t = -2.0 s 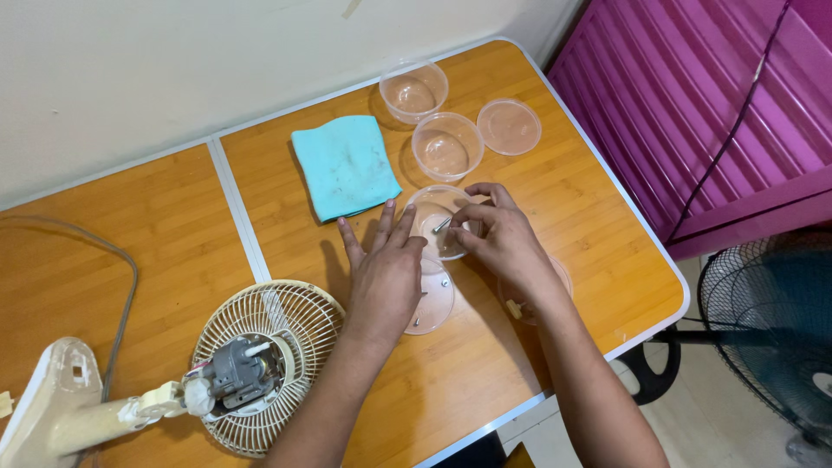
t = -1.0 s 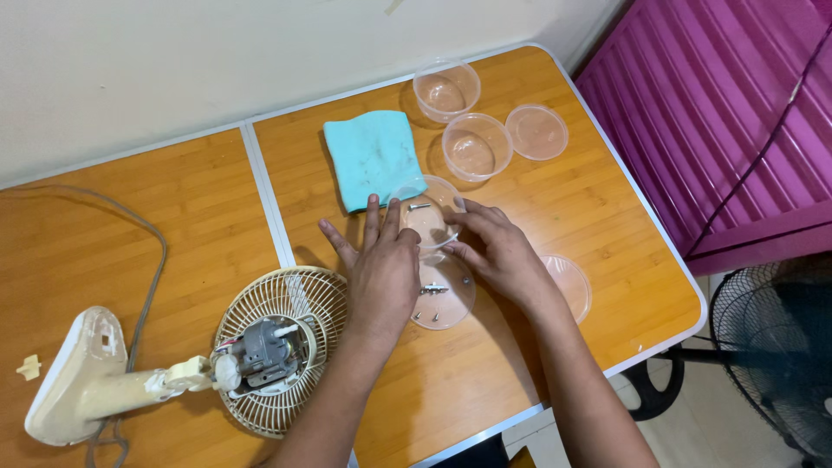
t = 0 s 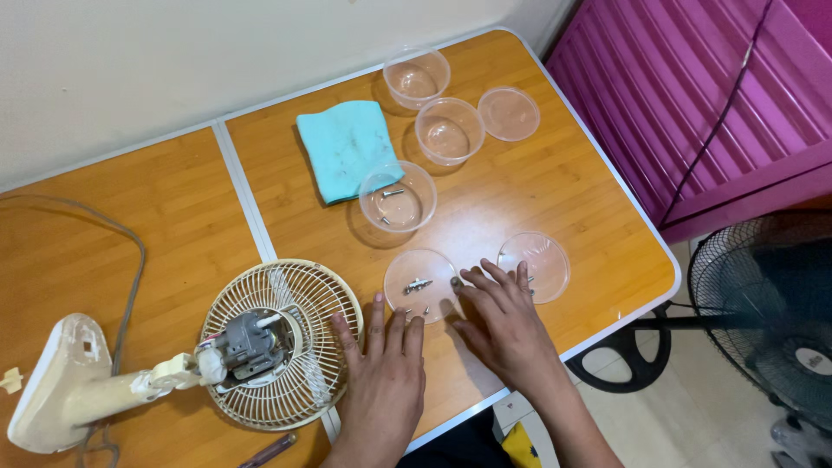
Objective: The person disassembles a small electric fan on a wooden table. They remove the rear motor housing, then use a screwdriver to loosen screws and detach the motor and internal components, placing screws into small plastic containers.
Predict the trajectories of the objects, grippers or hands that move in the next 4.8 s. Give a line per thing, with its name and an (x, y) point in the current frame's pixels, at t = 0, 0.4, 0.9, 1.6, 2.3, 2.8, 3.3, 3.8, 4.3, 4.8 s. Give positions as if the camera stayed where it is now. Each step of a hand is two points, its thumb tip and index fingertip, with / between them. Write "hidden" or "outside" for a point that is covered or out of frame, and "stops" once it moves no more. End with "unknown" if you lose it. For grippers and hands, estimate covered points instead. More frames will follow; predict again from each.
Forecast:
clear round lid holding a cream knob: (534, 268) (534, 271) (510, 247) (490, 213) (491, 223) stops
purple-handled screwdriver: (266, 454) (266, 454) (266, 454) (266, 454) (266, 454) (266, 454) outside outside (257, 465) (278, 453)
left hand: (412, 359)/(413, 312) (488, 362)/(482, 311) (501, 334)/(485, 275) (501, 300)/(467, 240) (343, 444)/(359, 410) outside outside outside outside outside
right hand: (456, 326)/(460, 290) (554, 306)/(565, 280) (530, 284)/(536, 263) (511, 247)/(517, 228) (458, 338)/(450, 312) (335, 446)/(324, 429) outside outside outside outside/(256, 451)

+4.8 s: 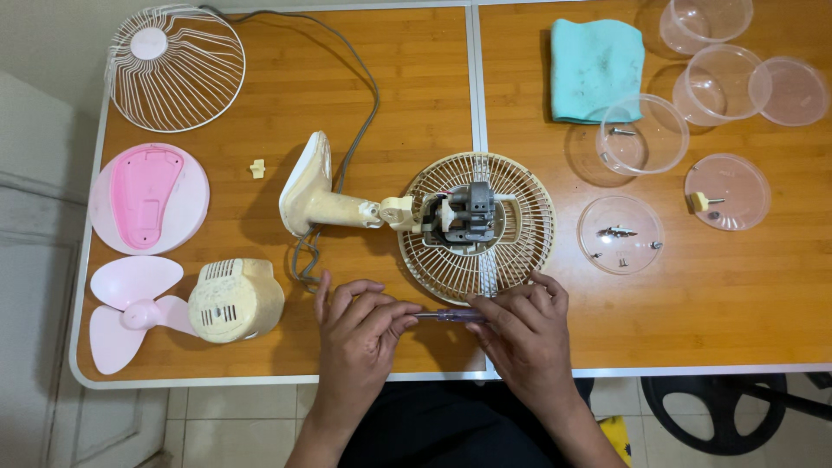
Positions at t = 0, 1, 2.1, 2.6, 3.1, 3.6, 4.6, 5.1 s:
purple-handled screwdriver: (439, 315) (530, 272) (532, 183) (466, 192) (482, 211) (502, 218) (538, 189) (545, 233)
cream fan body with motor and rear grille: (439, 214) (439, 214) (439, 214) (446, 214) (450, 195) (456, 188) (484, 147) (483, 146)
left hand: (416, 318)/(415, 305) (469, 272)/(468, 256) (475, 250)/(445, 215) (511, 277)/(456, 212) (502, 256)/(460, 186) (481, 238)/(473, 178) (477, 205)/(508, 139) (468, 222)/(468, 167)
right hand: (469, 327)/(470, 294) (573, 280)/(569, 264) (598, 163)/(585, 158) (526, 172)/(519, 177) (541, 198)/(525, 199) (554, 204)/(531, 210) (579, 198)/(550, 197) (568, 248)/(573, 237)

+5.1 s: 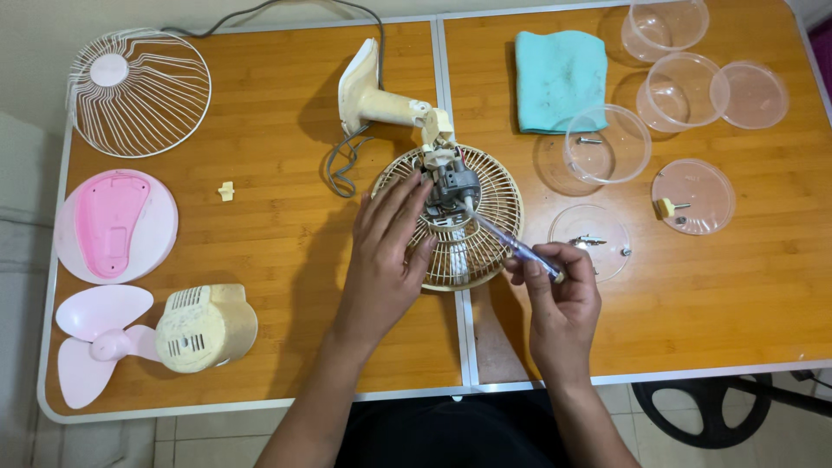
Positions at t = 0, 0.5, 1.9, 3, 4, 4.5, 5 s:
purple-handled screwdriver: (515, 244) (474, 275) (467, 259) (468, 258) (469, 260) (466, 256) (470, 265)
left hand: (432, 240)/(427, 186) (465, 311)/(493, 275) (471, 313)/(479, 245) (473, 315)/(481, 245) (475, 321)/(477, 242) (452, 280)/(482, 248) (462, 264)/(490, 252)
right hand: (531, 262)/(537, 250) (481, 319)/(494, 310) (477, 314)/(481, 287) (481, 314)/(484, 287) (482, 315)/(486, 287) (480, 313)/(469, 304) (503, 308)/(470, 314)

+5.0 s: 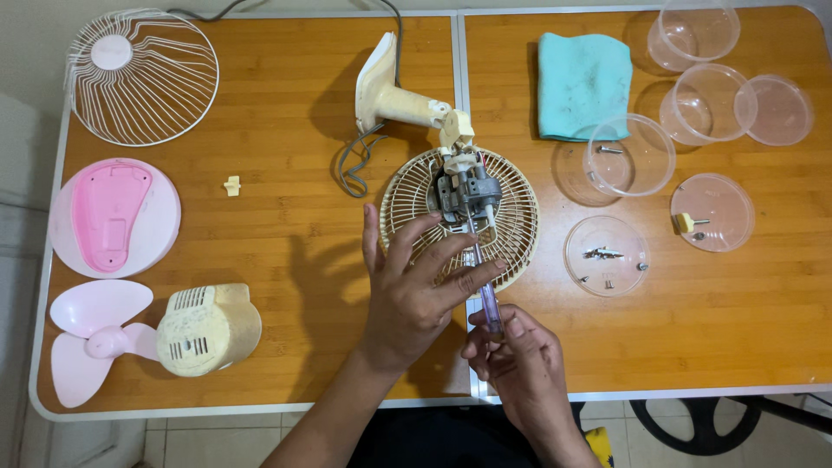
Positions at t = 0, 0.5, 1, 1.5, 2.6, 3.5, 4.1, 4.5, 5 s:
left hand: (475, 275)/(506, 265) (466, 274)/(499, 266) (473, 275)/(492, 261) (479, 276)/(494, 258) (482, 276)/(493, 262) (474, 274)/(490, 260) stops
right hand: (514, 321)/(479, 325) (503, 318)/(474, 336) (490, 323)/(488, 338) (515, 315)/(489, 324) (489, 318)/(495, 304) (487, 317)/(486, 313) (476, 319)/(484, 322) stops

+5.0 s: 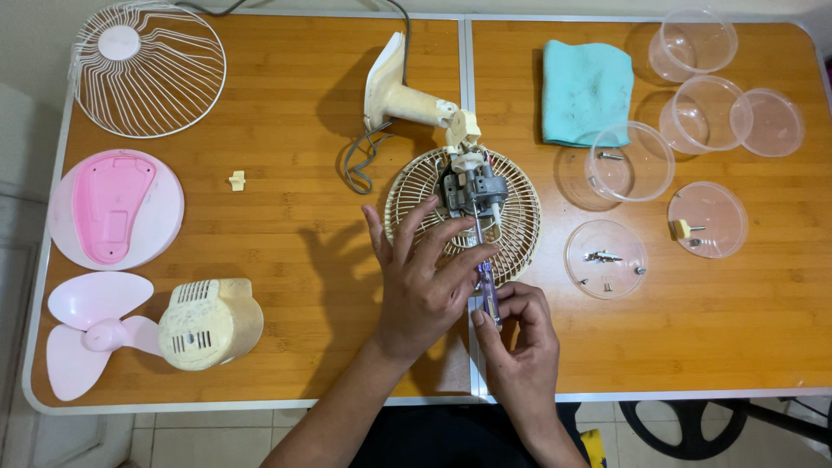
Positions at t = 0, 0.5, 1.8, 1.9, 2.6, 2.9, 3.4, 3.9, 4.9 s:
purple-handled screwdriver: (484, 268) (486, 269) (460, 325) (452, 324) (447, 318) (447, 317) (454, 325) stops
left hand: (473, 265)/(494, 253) (476, 266)/(495, 252) (429, 330)/(432, 321) (423, 334)/(426, 325) (422, 328)/(427, 313) (424, 329)/(425, 314) (424, 315)/(424, 290) (469, 243)/(461, 199) (480, 245)/(471, 204)
right hand: (478, 315)/(491, 314) (479, 315)/(494, 309) (490, 335)/(492, 311) (483, 330)/(483, 305) (477, 327)/(479, 303) (477, 327)/(483, 299) (496, 313)/(502, 291) (485, 220)/(495, 210) (478, 208)/(488, 198)

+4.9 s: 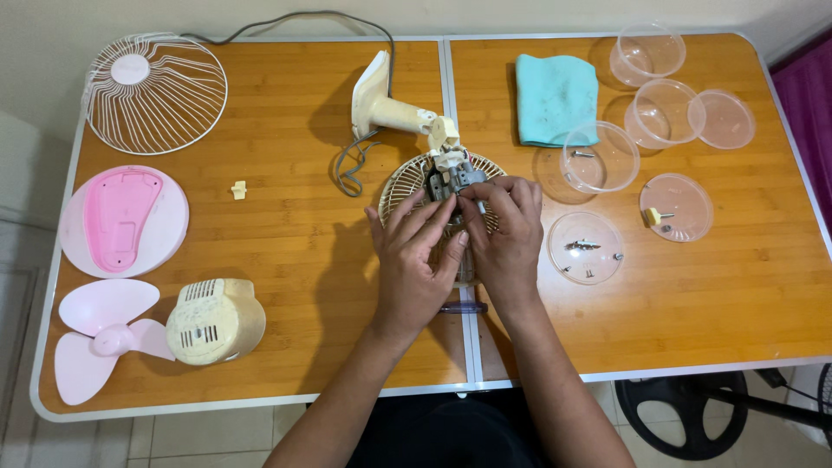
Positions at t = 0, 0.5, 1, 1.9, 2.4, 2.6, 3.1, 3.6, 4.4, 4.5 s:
left hand: (466, 237)/(456, 200) (448, 230)/(448, 195) (446, 231)/(450, 196) (441, 234)/(446, 199) (438, 237)/(450, 200) (439, 236)/(450, 204) (440, 235)/(447, 195) (440, 233)/(447, 199) (459, 233)/(472, 218) (475, 234)/(484, 222)
right hand: (462, 203)/(470, 193) (458, 203)/(472, 198) (456, 204)/(470, 199) (454, 203)/(469, 197) (460, 201)/(471, 201) (458, 200)/(467, 198) (455, 204)/(470, 197) (454, 201)/(470, 197) (474, 228)/(487, 218) (486, 230)/(498, 221)

